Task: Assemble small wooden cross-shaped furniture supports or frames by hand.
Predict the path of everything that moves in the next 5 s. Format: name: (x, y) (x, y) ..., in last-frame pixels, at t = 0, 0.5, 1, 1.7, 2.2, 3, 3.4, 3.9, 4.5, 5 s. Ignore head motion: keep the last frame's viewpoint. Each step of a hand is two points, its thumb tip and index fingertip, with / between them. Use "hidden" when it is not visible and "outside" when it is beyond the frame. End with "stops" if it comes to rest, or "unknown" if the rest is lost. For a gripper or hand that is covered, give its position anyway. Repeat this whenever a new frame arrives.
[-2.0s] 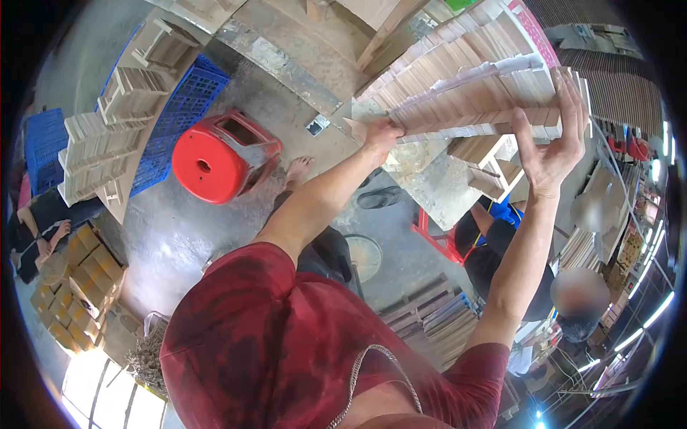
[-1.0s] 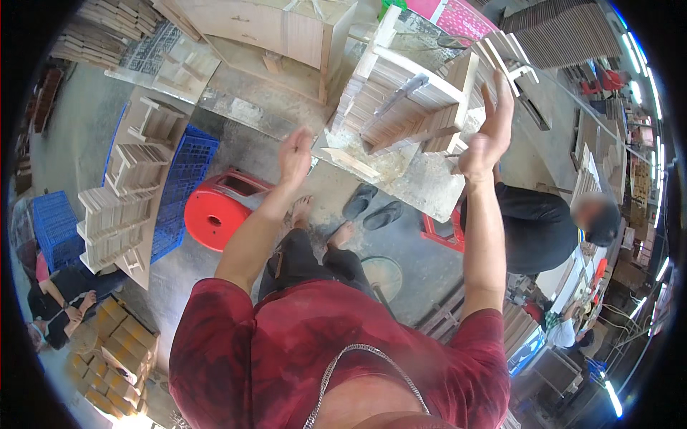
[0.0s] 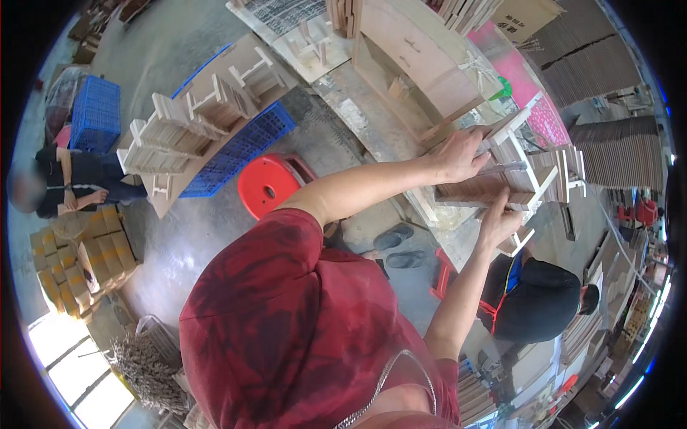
taped bundle of wooden H-frames: (494, 166) (464, 186) stops
taped bundle of wooden H-frames: hidden hidden hidden (250, 305) (250, 305) (250, 305) (250, 305) (248, 301) (228, 292) (200, 302)
left hand: (490, 154)/(491, 131) (380, 164)/(379, 139) (373, 261)/(383, 259) (323, 306)/(331, 308) (283, 319)/(290, 318) (217, 256)/(219, 254) (192, 270)/(194, 256) (231, 288)/(235, 279) (207, 275)/(209, 267) (172, 277)/(177, 267)
right hand: (505, 188)/(512, 191) (440, 244)/(464, 249) (330, 313)/(326, 317) (216, 251)/(219, 243) (189, 244)/(191, 237) (210, 332)/(210, 330) (231, 329)/(233, 325) (263, 332)/(267, 327) (239, 318)/(242, 313) (224, 342)/(231, 336)

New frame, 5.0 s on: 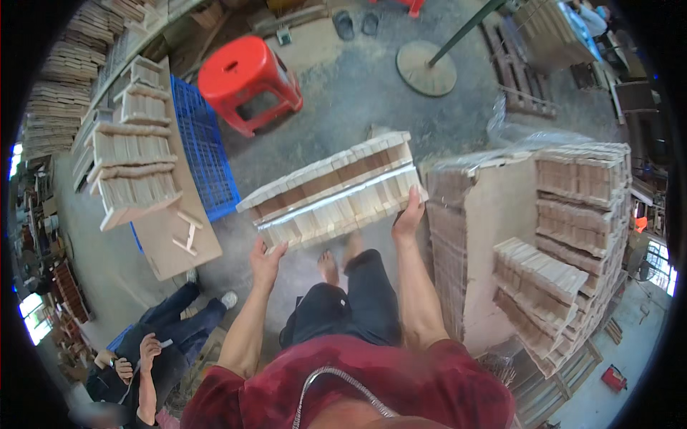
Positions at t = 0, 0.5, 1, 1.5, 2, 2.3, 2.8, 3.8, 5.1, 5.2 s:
taped bundle of wooden H-frames: (333, 195) (321, 7) outside outside outside outside outside outside outside outside
left hand: (286, 243)/(277, 231) (266, 62)/(255, 57) outside outside outside outside outside outside (183, 46)/(182, 53) (162, 62)/(161, 68)
right hand: (415, 188)/(409, 181) outside unknown

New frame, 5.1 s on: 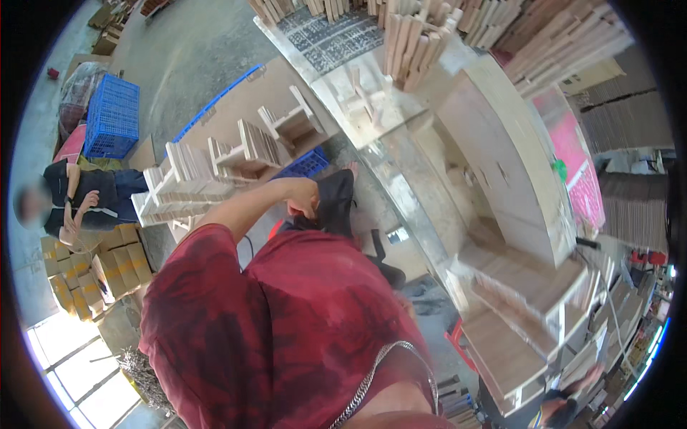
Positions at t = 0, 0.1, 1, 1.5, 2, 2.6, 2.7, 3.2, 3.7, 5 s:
small notched wooden H-frame: (184, 227) (184, 227) (184, 227) (184, 227) (215, 212) (294, 177) (337, 179) (395, 205) (392, 193) (397, 207)
left hand: (308, 214)/(304, 210) (295, 178)/(291, 175) (286, 156)/(284, 151) (197, 231)/(190, 222) (231, 296)/(228, 296) (260, 171)/(277, 181) (293, 158)/(313, 170) (363, 236)/(371, 226) (366, 203)/(373, 200) (361, 216)/(363, 209)
right hand: (387, 303)/(391, 286) (380, 295)/(383, 281) (370, 216)/(371, 204) (358, 175)/(356, 166) (389, 195)/(392, 186) (308, 226)/(301, 215) (323, 228)/(330, 225) (352, 230)/(364, 222) (572, 336)/(590, 326) (393, 234)/(383, 230)

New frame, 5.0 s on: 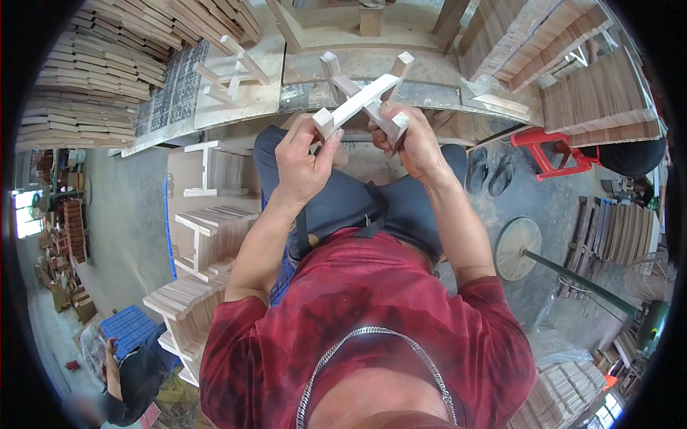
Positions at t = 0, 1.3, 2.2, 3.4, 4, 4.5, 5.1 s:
small notched wooden H-frame: (363, 99) (387, 138) (356, 93) (370, 12) (362, 6) (341, 35) (201, 60)
small notched wooden H-frame: (360, 102) (362, 138) (350, 99) (379, 19) (385, 10) (352, 35) (210, 52)
left hand: (339, 132)/(331, 124) (373, 155)/(374, 144) (356, 105)/(355, 95) (366, 41)/(356, 40) (356, 19)/(346, 22) (334, 42)/(327, 44) (250, 97)/(223, 91)
right hand: (388, 109)/(375, 121) (377, 138)/(372, 144) (430, 108)/(423, 95) (392, 42)/(403, 46) (389, 30)/(403, 35) (403, 56)/(398, 58) (223, 34)/(232, 31)

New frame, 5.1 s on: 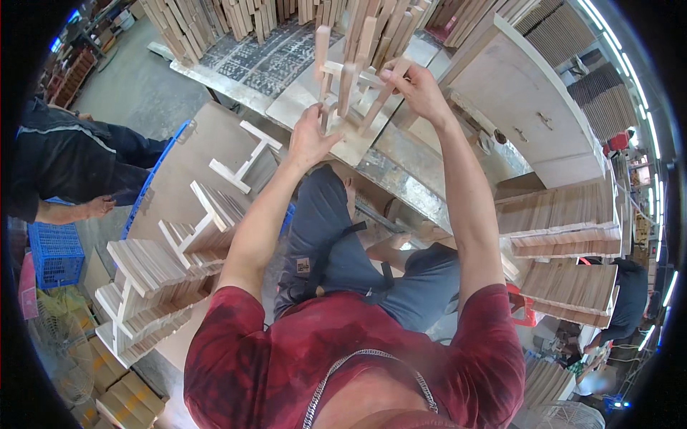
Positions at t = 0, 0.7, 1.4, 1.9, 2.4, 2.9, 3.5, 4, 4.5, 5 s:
small notched wooden H-frame: (352, 77) (346, 108) (347, 101) stops
small notched wooden H-frame: (363, 77) (349, 109) (348, 103) stops
small notched wooden H-frame: (247, 159) (247, 159) (247, 159) (238, 169) (235, 127) (426, 238) (457, 198) (478, 142) (478, 143) (433, 156)
small notched wooden H-frame: hidden hidden hidden hidden (484, 247) (440, 247) (470, 209) (499, 158) (498, 159) (444, 166)
left hand: (341, 134)/(322, 106) (334, 134)/(322, 113) (310, 125)/(300, 108) (230, 176)/(225, 170) (254, 163)/(253, 158) (408, 243)/(401, 244) (424, 208)/(423, 197) (465, 146)/(453, 142) (466, 147)/(452, 143) (377, 132)/(383, 142)
right hand: (383, 72)/(385, 74) (370, 107)/(377, 108) (528, 216)/(531, 205) (620, 223)/(625, 216) (468, 253)/(472, 242) (415, 251)/(415, 238) (463, 205)/(448, 209) (478, 160)/(483, 170) (481, 165)/(487, 174) (444, 196)/(447, 175)

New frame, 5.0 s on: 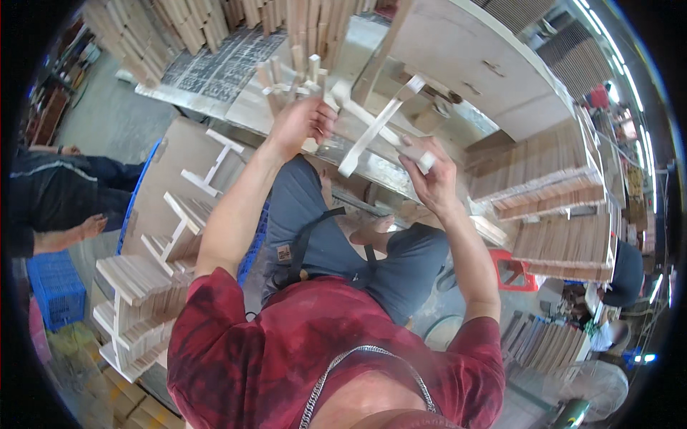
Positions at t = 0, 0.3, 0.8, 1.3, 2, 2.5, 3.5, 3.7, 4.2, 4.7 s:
small notched wooden H-frame: (378, 123) (299, 75) (301, 63) (295, 87) (312, 88) (308, 87) (299, 84) stops
small notched wooden H-frame: (380, 127) (307, 74) (302, 59) (295, 88) (316, 90) (311, 89) (301, 86) stops
small notched wooden H-frame: (216, 164) (216, 164) (216, 164) (216, 164) (216, 164) (222, 144) (372, 203) (383, 203) (388, 192) (406, 174)
small notched wooden H-frame: hidden hidden hidden hidden hidden hidden (363, 196) (379, 204) (389, 190) (407, 176)
left hand: (326, 113)/(336, 122) (298, 125)/(281, 101) (286, 116)/(273, 104) (294, 125)/(272, 97) (292, 111)/(279, 104) (234, 145)/(217, 133) (349, 222)/(348, 213) (366, 213)/(367, 212) (372, 196)/(374, 198) (391, 173)/(393, 175)
right hand: (404, 164)/(402, 141) (342, 94)/(344, 85) (340, 66)/(335, 57) (336, 80)/(339, 82) (325, 120)/(340, 100) (600, 190)/(608, 181) (368, 223)/(367, 214) (377, 223)/(377, 215) (391, 206)/(390, 210) (436, 182)/(405, 188)

